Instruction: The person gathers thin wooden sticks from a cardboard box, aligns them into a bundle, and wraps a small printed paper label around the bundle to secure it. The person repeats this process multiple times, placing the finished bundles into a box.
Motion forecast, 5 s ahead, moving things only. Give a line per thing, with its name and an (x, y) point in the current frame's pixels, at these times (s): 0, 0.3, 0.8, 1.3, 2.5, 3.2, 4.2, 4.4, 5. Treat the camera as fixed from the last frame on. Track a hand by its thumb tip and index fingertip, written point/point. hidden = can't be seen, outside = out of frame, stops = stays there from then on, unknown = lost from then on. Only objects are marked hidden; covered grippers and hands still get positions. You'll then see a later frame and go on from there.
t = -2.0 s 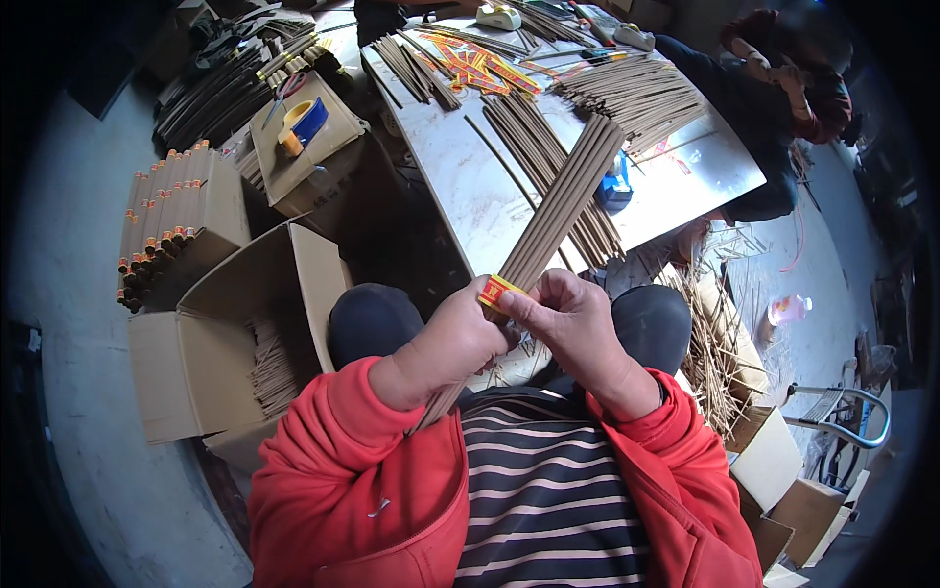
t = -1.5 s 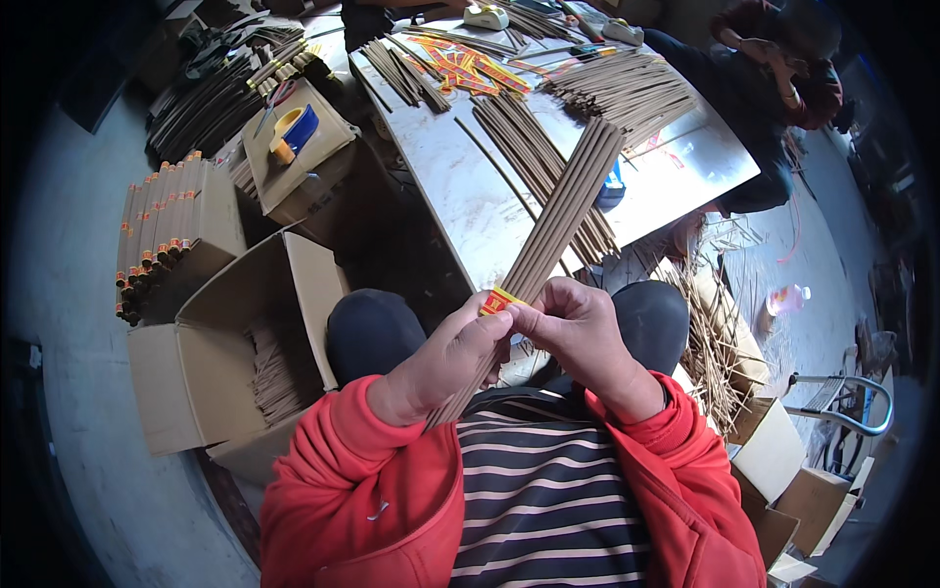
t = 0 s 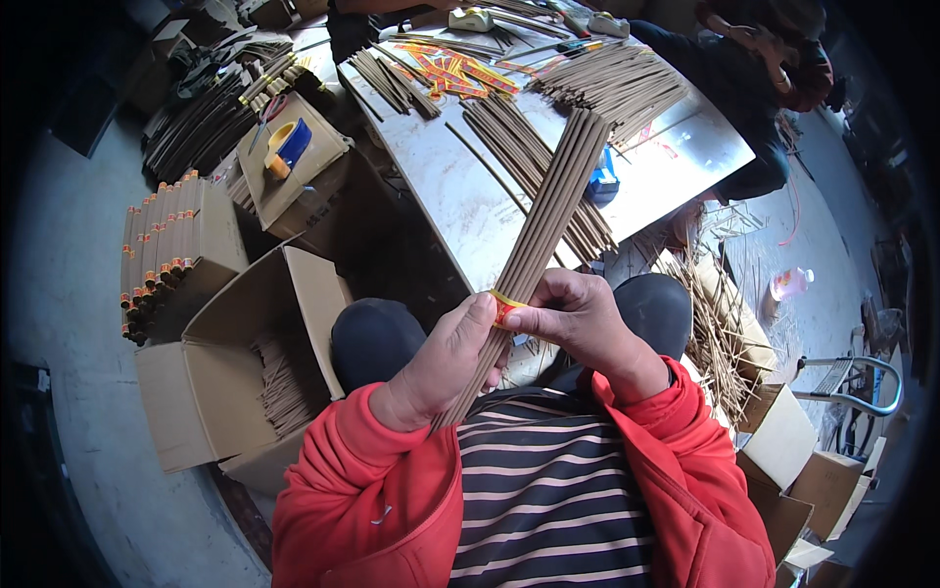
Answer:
bundle of thin brown sticks: (526, 266) (521, 262) (534, 265) (560, 276) (558, 276) (560, 262) (559, 257) (558, 254) (552, 250)
red and yellow paper label: (504, 310) (503, 300) (515, 304) (526, 329) (503, 304) (502, 308) (516, 322) stops
left hand: (482, 291)/(516, 319) (482, 288)/(510, 312) (496, 297)/(503, 271) (509, 312)/(505, 268) (503, 303)/(531, 330) (506, 315)/(528, 341) (520, 345)/(509, 286) (519, 343)/(507, 280) (509, 344)/(510, 281)
right hand: (507, 320)/(520, 313) (509, 318)/(543, 306) (517, 313)/(503, 311) (533, 338)/(514, 319) (521, 317)/(518, 291) (521, 302)/(533, 279) (517, 293)/(528, 278) (517, 289)/(525, 274) (515, 280)/(520, 277)

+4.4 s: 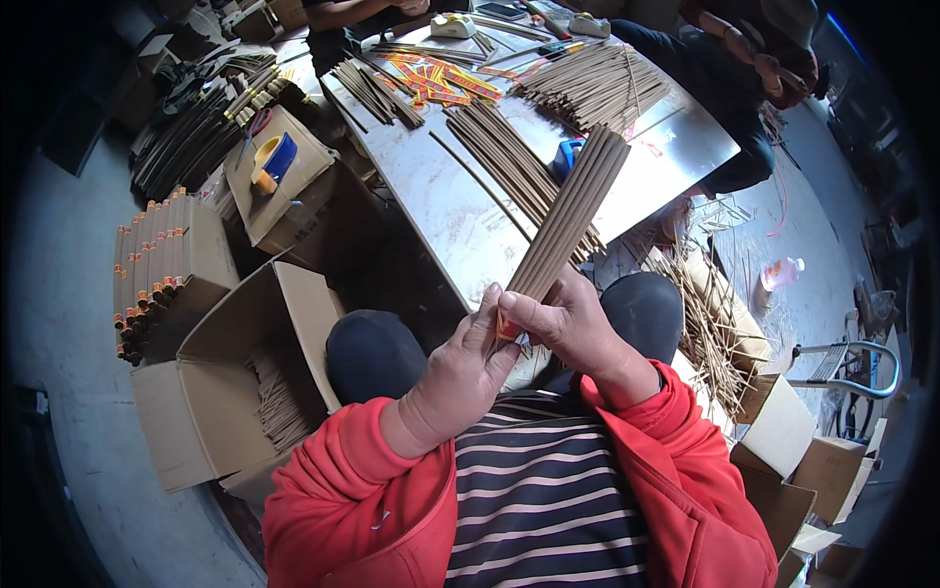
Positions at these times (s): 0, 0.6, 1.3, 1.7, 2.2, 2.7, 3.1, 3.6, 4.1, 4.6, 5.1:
bundle of thin brown sticks: (545, 260) (540, 256) (530, 246) (521, 248) (511, 223) (473, 175) (466, 180) (478, 180) (478, 181) (481, 200) (496, 213)
red and yellow paper label: (507, 326) (509, 323) (500, 313) (489, 317) (488, 296) (462, 238) (459, 239) (469, 237) (469, 237) (473, 244) (477, 252)
left hand: (511, 350)/(496, 288) (501, 351)/(498, 289) (505, 344)/(487, 273) (475, 331)/(498, 298) (487, 292)/(493, 294) (463, 236)/(472, 245) (456, 236)/(469, 245) (467, 234)/(478, 243) (467, 236)/(478, 244) (487, 252)/(488, 239) (493, 275)/(487, 250)
right hand: (506, 297)/(513, 282) (503, 288)/(508, 284) (510, 314)/(499, 258) (507, 325)/(494, 263) (526, 252)/(505, 243) (587, 183)/(594, 190) (592, 177)/(593, 181) (598, 200)/(597, 204) (602, 208)/(600, 206) (508, 257)/(501, 251) (496, 257)/(510, 256)

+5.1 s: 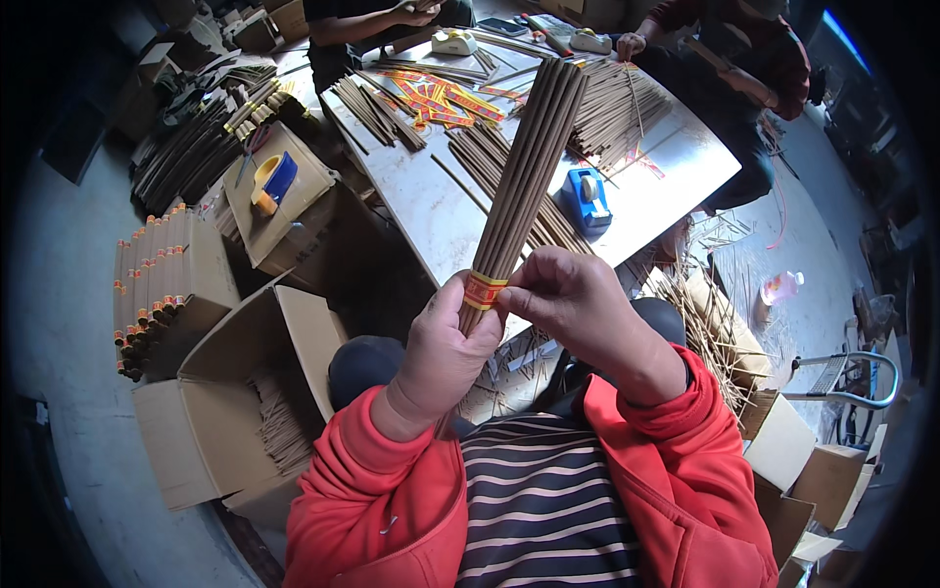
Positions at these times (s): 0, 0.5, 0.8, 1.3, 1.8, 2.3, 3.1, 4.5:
bundle of thin brown sticks: (502, 250) (508, 253) (522, 251) (509, 243) (525, 213) (484, 208) (456, 269) (443, 273)
red and yellow paper label: (483, 291) (490, 300) (500, 312) (492, 309) hidden hidden hidden hidden
left hand: (499, 313)/(493, 287) (505, 319)/(507, 299) (508, 331)/(524, 307) (485, 324)/(514, 306) (512, 306)/(513, 270) (531, 251)/(462, 135) (434, 162)/(403, 100) (480, 232)/(413, 181)
right hand: (503, 298)/(516, 295) (509, 309)/(521, 266) (519, 317)/(505, 257) (517, 315)/(501, 272) (488, 265)/(467, 234) (461, 270)/(460, 213) (449, 329)/(462, 289) (443, 305)/(461, 262)

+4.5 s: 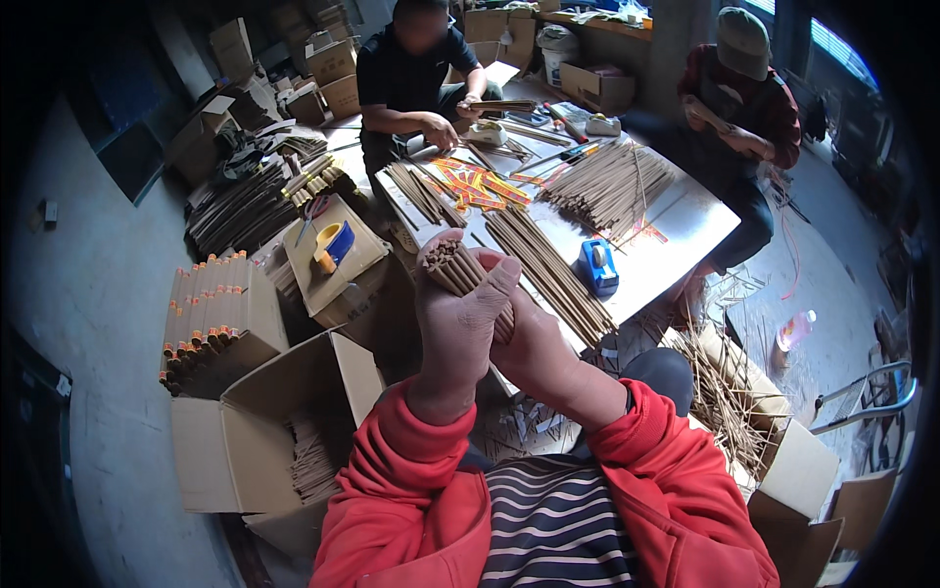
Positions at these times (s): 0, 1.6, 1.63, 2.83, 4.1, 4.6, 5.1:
bundle of thin brown sticks: (482, 301) (505, 271) (504, 270) (482, 291) (490, 387) stops
red and yellow paper label: (652, 231) (652, 231) (652, 231) (652, 231) (611, 249) (626, 256) (632, 276)
left hand: (505, 263)/(464, 236) (535, 215)/(518, 214) (533, 213)/(516, 212) (497, 227)/(482, 226) (524, 383)/(518, 381) stops
right hand: (481, 331)/(495, 301) (471, 292)/(473, 256) (470, 291)/(471, 255) (472, 325)/(483, 300) (622, 261)/(631, 256) (650, 264)/(652, 268) (648, 266)/(650, 265)

